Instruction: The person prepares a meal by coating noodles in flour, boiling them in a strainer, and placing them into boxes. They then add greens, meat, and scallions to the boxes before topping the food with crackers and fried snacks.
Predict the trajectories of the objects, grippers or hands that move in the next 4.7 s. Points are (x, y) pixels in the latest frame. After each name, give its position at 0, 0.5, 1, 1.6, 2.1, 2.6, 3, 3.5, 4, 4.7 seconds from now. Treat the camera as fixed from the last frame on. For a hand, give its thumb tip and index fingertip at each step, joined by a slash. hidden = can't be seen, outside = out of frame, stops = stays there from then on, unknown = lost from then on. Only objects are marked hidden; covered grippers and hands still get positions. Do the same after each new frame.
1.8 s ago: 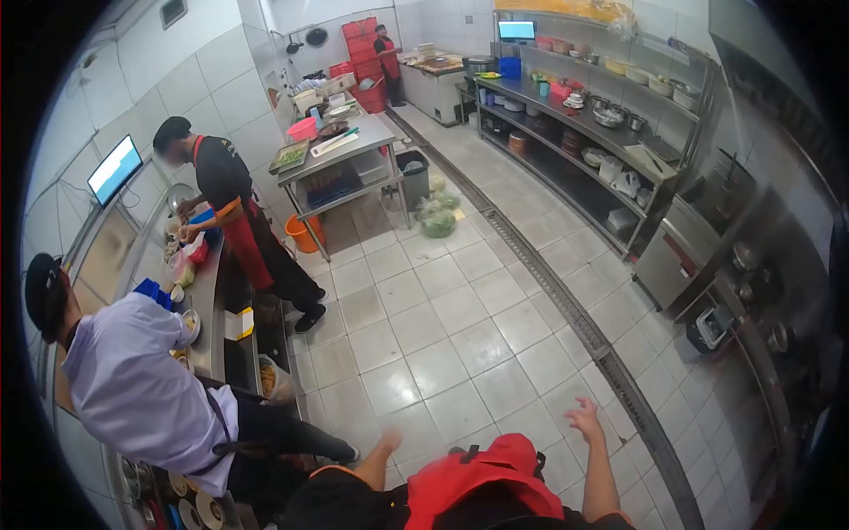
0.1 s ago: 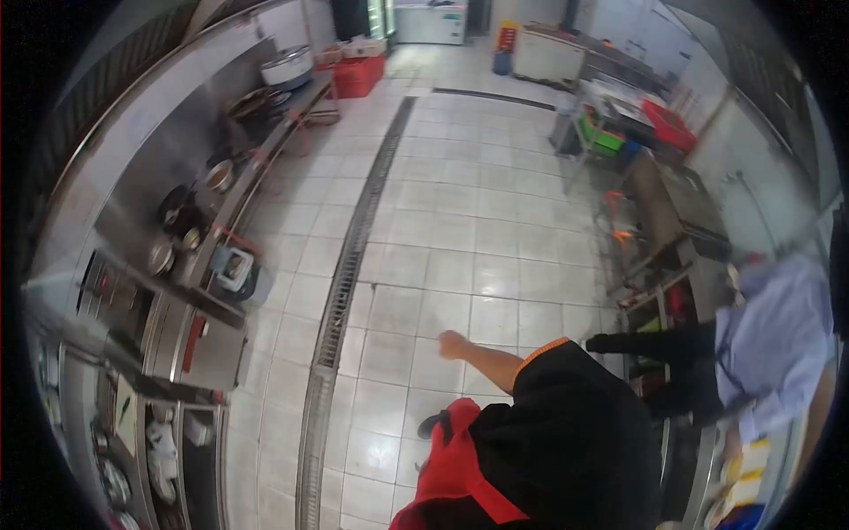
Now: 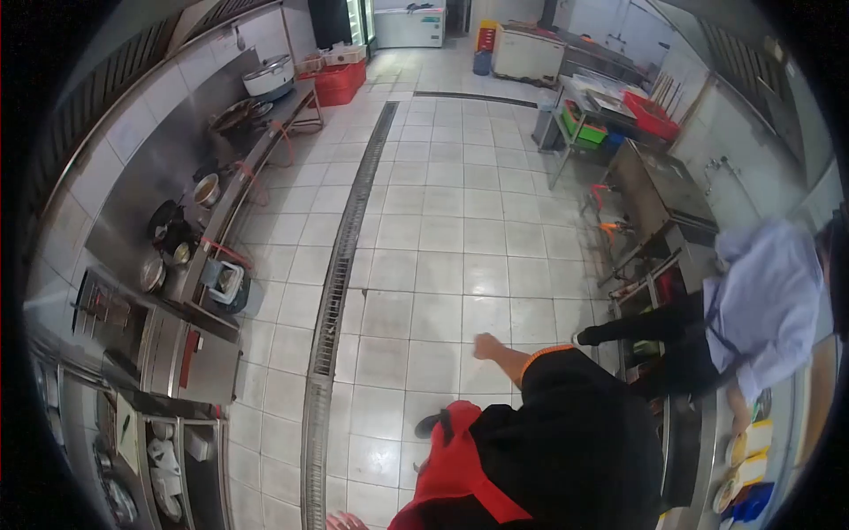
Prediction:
left hand: outside/(327, 523) (309, 521)/(312, 503) outside outside outside/(554, 521) (578, 470)/(571, 459) (557, 523)/(554, 513) outside (560, 513)/(557, 504) (566, 504)/(562, 496)
right hand: (474, 349)/(476, 346) (477, 366)/(482, 363) (464, 350)/(460, 342) (319, 401)/(331, 389) (371, 494)/(371, 496) (401, 525)/(400, 520) outside (376, 452)/(373, 442) (395, 486)/(388, 481) (386, 484)/(378, 483)

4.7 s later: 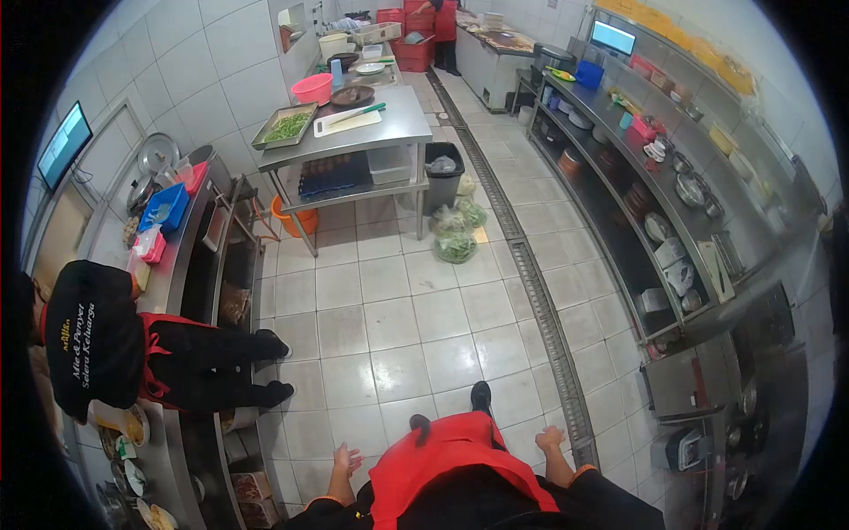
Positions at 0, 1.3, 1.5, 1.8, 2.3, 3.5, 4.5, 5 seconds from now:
left hand: (343, 439)/(346, 442) (340, 439)/(339, 443) (340, 439)/(340, 443) (350, 445)/(349, 444) (345, 446)/(346, 451) (347, 447)/(350, 449) (359, 465)/(365, 467) (384, 480)/(389, 479)
right hand: (540, 433)/(544, 427) (533, 427)/(534, 422) (532, 427)/(533, 423) (531, 421)/(535, 421) (526, 405)/(529, 407) (526, 414)/(530, 420) (517, 379)/(520, 382) (513, 361)/(513, 363)

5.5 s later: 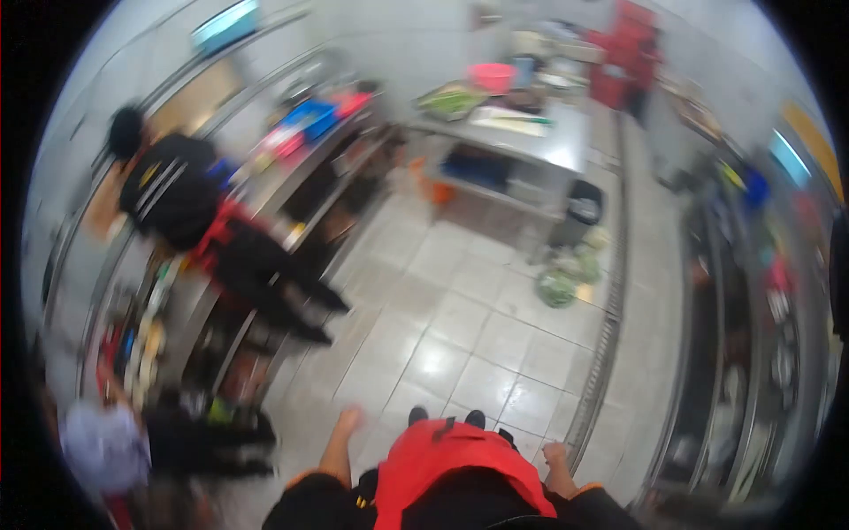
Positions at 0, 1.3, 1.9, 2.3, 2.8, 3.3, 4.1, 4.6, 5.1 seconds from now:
left hand: (359, 403)/(363, 403) (421, 411)/(415, 404) (372, 479)/(371, 484) (361, 399)/(359, 395) (370, 452)/(370, 455) (381, 447)/(377, 438) (346, 335)/(347, 339) (343, 260)/(346, 261) (357, 263)/(358, 268)
right hand: (542, 444)/(544, 448) (611, 283)/(576, 284) (545, 474)/(549, 474) (565, 401)/(562, 398) (550, 441)/(550, 442) (535, 380)/(534, 383) (478, 302)/(478, 306) (467, 248)/(470, 251) (429, 181)/(428, 183)

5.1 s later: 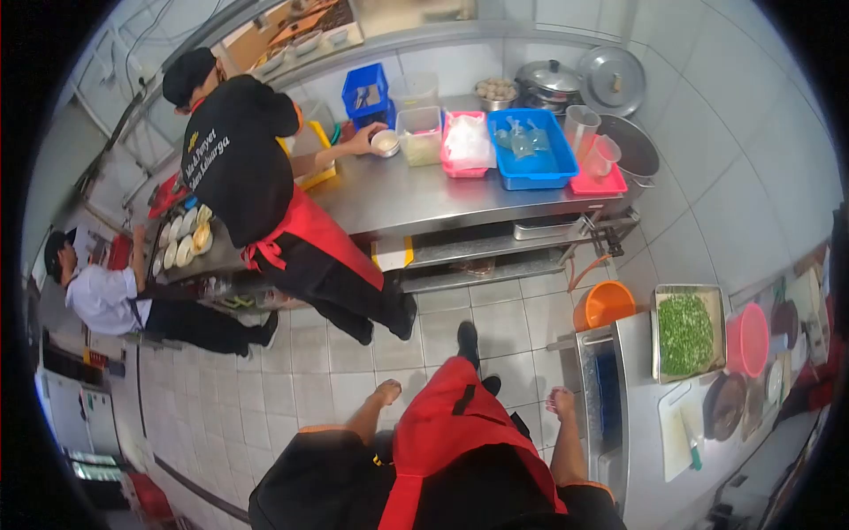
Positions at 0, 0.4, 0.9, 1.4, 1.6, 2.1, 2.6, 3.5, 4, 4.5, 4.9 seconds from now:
left hand: (399, 387)/(400, 386) (411, 364)/(412, 367) (398, 227)/(408, 230) (399, 227)/(407, 234) (412, 248)/(417, 257) (417, 312)/(413, 317) (421, 310)/(417, 315) (457, 361)/(445, 369) (407, 427)/(409, 436) (349, 458)/(361, 469) (269, 371)/(285, 374)
right hand: (554, 387)/(551, 385) (545, 346)/(542, 347) (530, 211)/(526, 221) (526, 205)/(522, 218) (526, 198)/(521, 215) (522, 196)/(519, 215) (523, 201)/(519, 217) (519, 354)/(518, 357) (439, 382)/(442, 380) (386, 407)/(375, 405) (324, 246)/(328, 245)

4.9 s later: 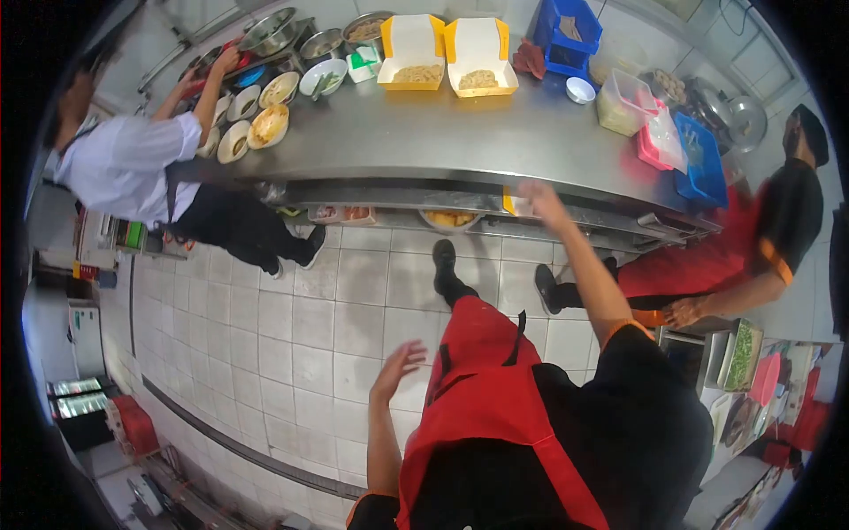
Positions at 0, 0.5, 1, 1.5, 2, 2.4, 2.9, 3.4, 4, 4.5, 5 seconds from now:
yellow and white noodle box: (480, 61) (478, 56) (512, 62) (522, 70) (386, 0) stops
yellow and white noodle box: (413, 56) (413, 56) (417, 53) (412, 48) (332, 1) stops
steel bowl of leafy greens: (271, 32) (271, 32) (271, 32) (271, 32) (271, 32) (284, 35) (319, 24) (329, 19) (333, 20) stops
left hand: (407, 342)/(421, 342) (365, 141)/(370, 147) (377, 78)/(370, 80) (378, 76)/(380, 81) (269, 38)/(265, 48) (270, 48)/(268, 52) (294, 42)/(292, 43) (301, 37)/(300, 37) (305, 36)/(304, 36) stops
right hand: (525, 187)/(519, 183) (515, 74)/(512, 85) (538, 102)/(527, 109) (557, 132)/(555, 141) (440, 86)/(454, 83) (302, 10)/(299, 1) outside (354, 5)/outside outside outside outside

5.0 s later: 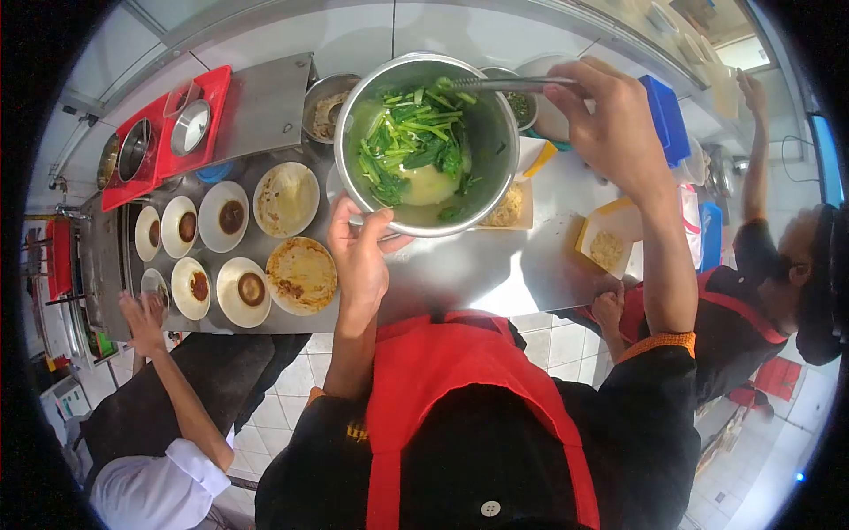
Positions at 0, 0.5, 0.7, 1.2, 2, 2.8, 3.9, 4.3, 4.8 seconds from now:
steel bowl of leafy greens: (426, 146) (416, 138) (413, 138) (422, 138) (493, 163) (566, 246) (317, 122) (244, 89) (246, 66)
metal tongs: (511, 85) (497, 133) (523, 113) (499, 144) (589, 170) (670, 271) (368, 120) (277, 71) (287, 47)
left hand: (384, 206)/(378, 201) (388, 203)/(379, 200) (385, 201)/(376, 198) (398, 199)/(388, 200) (441, 206)/(434, 204) (522, 284)/(515, 260) (282, 202)/(282, 183) (233, 140)/(236, 130) (366, 105)/(361, 108)
right hand: (561, 88)/(559, 80) (530, 136)/(532, 135) (573, 115)/(569, 115) (530, 156)/(539, 140) (620, 183)/(619, 175) (668, 279)/(673, 273) (592, 257)/(599, 238) (604, 210)/(608, 203) (451, 78)/(448, 72)

